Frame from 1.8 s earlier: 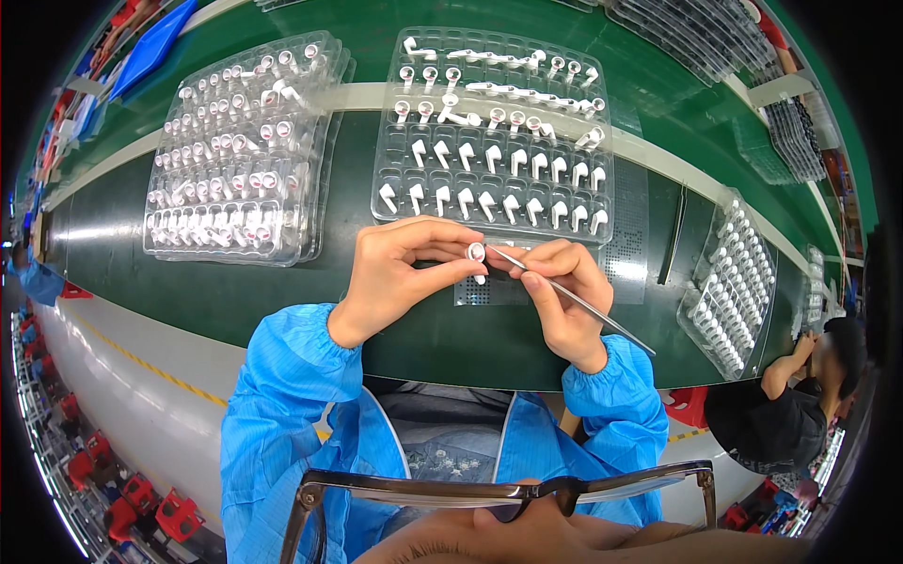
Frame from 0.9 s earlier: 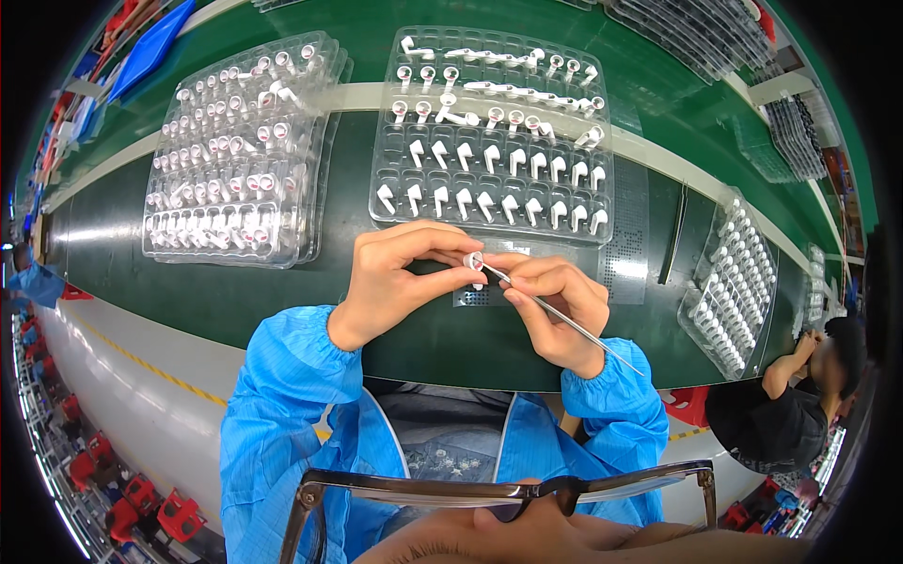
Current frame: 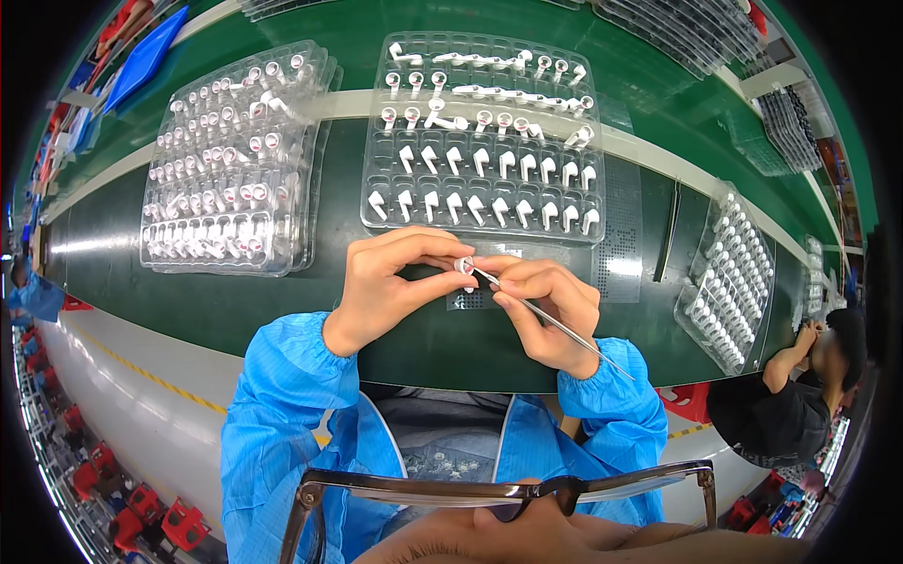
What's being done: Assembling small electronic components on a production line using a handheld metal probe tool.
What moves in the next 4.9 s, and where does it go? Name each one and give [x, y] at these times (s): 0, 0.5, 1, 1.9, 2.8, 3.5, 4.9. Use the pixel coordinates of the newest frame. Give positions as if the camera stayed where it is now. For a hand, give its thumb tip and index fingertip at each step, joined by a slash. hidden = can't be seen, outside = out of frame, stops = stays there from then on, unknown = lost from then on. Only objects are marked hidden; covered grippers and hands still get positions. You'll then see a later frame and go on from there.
metal tweezers: [554, 322] [553, 325] [552, 328] [552, 322] [545, 301] [535, 305] [529, 311]
white earbud shell: [464, 269] [464, 269] [463, 268] [464, 267] [380, 159] [404, 154] [403, 155]
left hand: [466, 276]/[465, 247] [466, 276]/[465, 251] [464, 277]/[465, 250] [462, 273]/[464, 249] [382, 161]/[375, 146] [402, 160]/[401, 139] [394, 160]/[393, 144]

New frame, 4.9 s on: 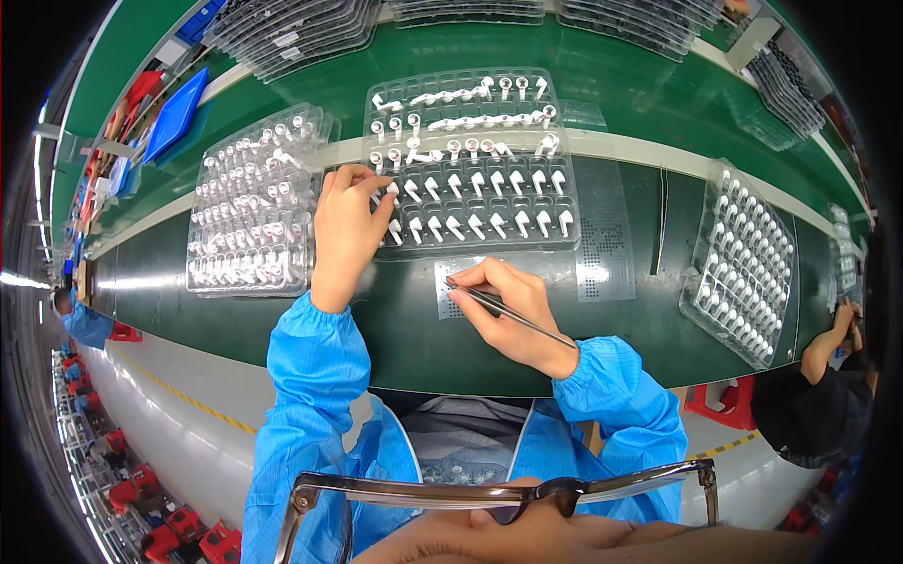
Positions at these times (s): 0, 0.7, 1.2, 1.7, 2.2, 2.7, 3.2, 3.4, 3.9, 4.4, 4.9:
metal tweezers: [512, 314] [521, 291] [519, 287] [519, 283] [515, 281] [527, 264] [538, 269] stops
white earbud shell: [392, 189] [381, 192] [372, 195] stops
white earbud shell: [543, 145] hidden hidden hidden hidden [447, 160] [441, 224] [451, 231] stops
left hand: [388, 195]/[385, 181] [552, 145]/[558, 130] [536, 126]/[539, 115] [528, 128]/[541, 116] [540, 127]/[548, 111] [443, 171]/[450, 152] [442, 224]/[441, 213] [443, 232]/[447, 216] [442, 227]/[451, 215] [449, 236]/[452, 219] [450, 238]/[455, 218]
right hand: [457, 295]/[466, 288] [460, 278]/[469, 275] [462, 278]/[471, 274] [461, 277]/[471, 272] [460, 275]/[470, 270] [467, 264]/[477, 263] [482, 267]/[488, 269] [487, 270]/[493, 273] stops

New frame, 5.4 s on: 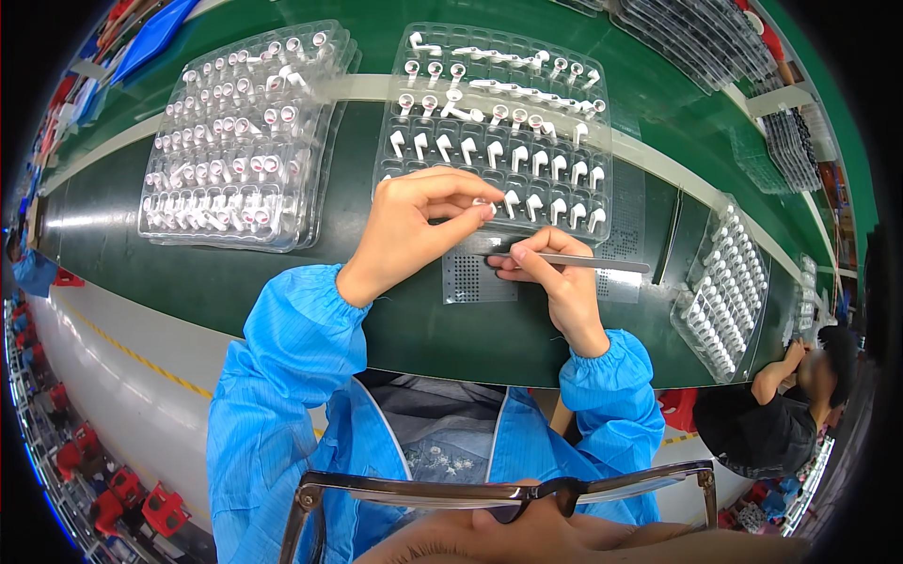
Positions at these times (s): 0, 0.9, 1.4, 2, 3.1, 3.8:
metal tweezers: [570, 261] [564, 265] [566, 264] [567, 263] [584, 268] [588, 265]
left hand: [482, 213]/[495, 186] [485, 209]/[492, 185] [487, 213]/[498, 188] [488, 208]/[496, 186] [478, 192]/[491, 167] [483, 201]/[489, 168]

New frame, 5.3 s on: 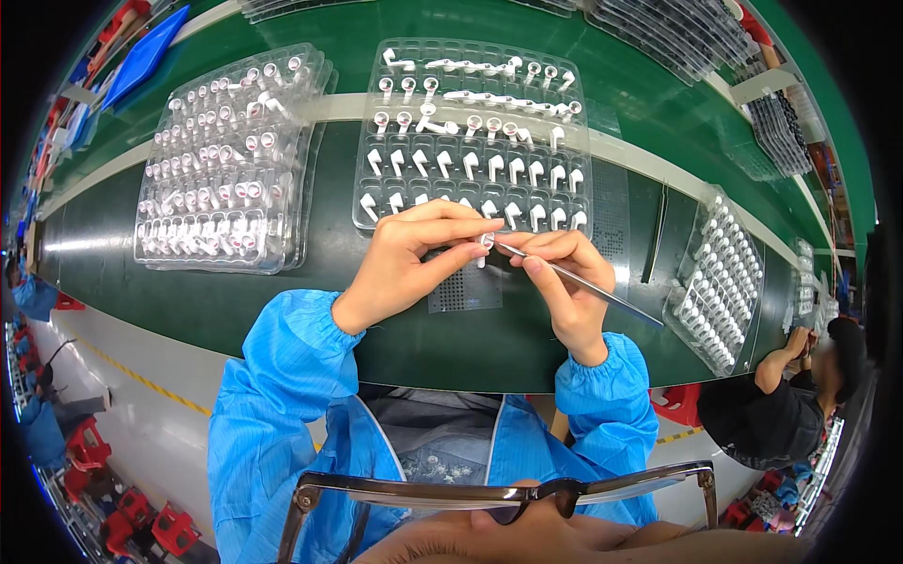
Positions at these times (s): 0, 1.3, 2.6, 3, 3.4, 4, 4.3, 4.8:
metal tweezers: [580, 282] [578, 285] [576, 289] [576, 291] [574, 293] [572, 295] stops

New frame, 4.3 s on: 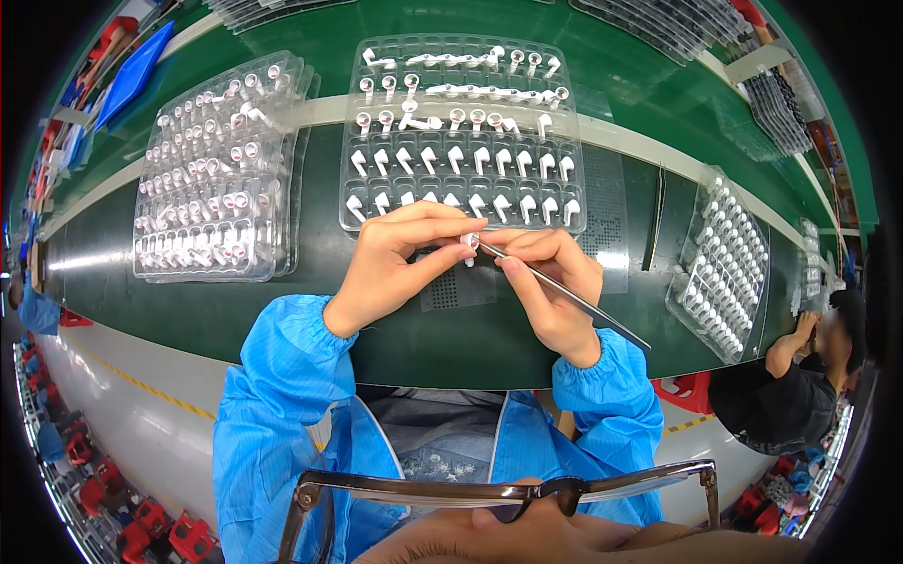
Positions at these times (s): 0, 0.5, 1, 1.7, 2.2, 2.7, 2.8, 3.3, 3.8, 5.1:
metal tweezers: [564, 292] [566, 292] [563, 295] [564, 294] [563, 296] [564, 292] [574, 277] [541, 263] stops
white earbud shell: [470, 245] [470, 244] [469, 244] [470, 244] [468, 244] [469, 242] [456, 222] [465, 234] [466, 237] hidden
left hand: [458, 252]/[477, 225] [464, 250]/[480, 222] [462, 252]/[478, 225] [464, 251]/[478, 222] [463, 251]/[479, 224] [460, 245]/[475, 217] [454, 232]/[465, 201] [459, 236]/[471, 210] [462, 242]/[474, 217] unknown
right hand: [502, 261]/[510, 256] [503, 261]/[511, 256] [502, 264]/[507, 260] [502, 261]/[508, 259] [501, 262]/[508, 260] [505, 259]/[511, 256] [510, 253]/[516, 252] [481, 260]/[489, 262] stops

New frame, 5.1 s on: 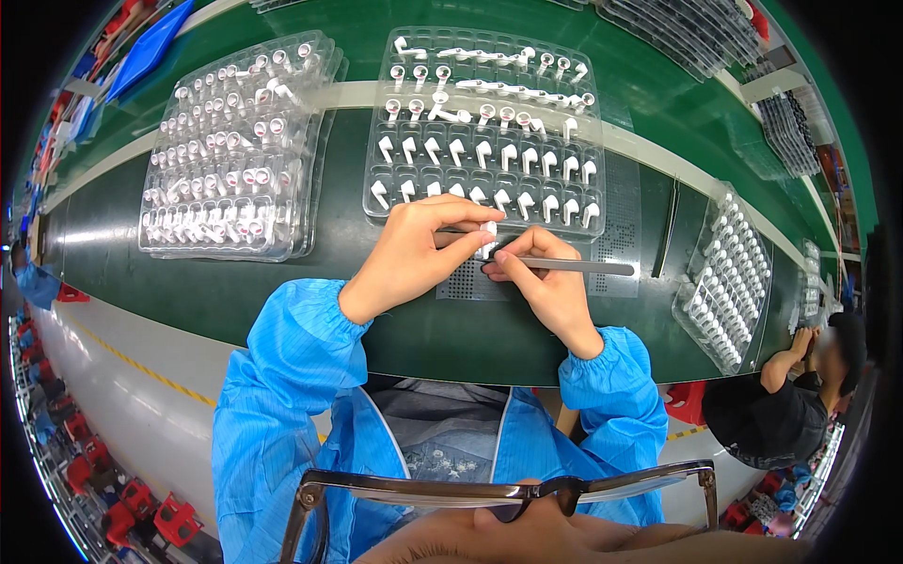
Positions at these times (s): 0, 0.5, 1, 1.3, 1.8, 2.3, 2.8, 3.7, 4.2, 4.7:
metal tweezers: [559, 265] [557, 265] [557, 265] [557, 265] [557, 265] [557, 265] [557, 260] [546, 250] [547, 252] [552, 254]
right hand: [500, 256]/[504, 259] [495, 254]/[501, 257] [496, 255]/[502, 258] [495, 254]/[500, 259] [498, 253]/[503, 258] [498, 255]/[501, 259] [497, 253]/[500, 261] [485, 250]/[485, 255] [486, 250]/[489, 257] [495, 250]/[495, 256]

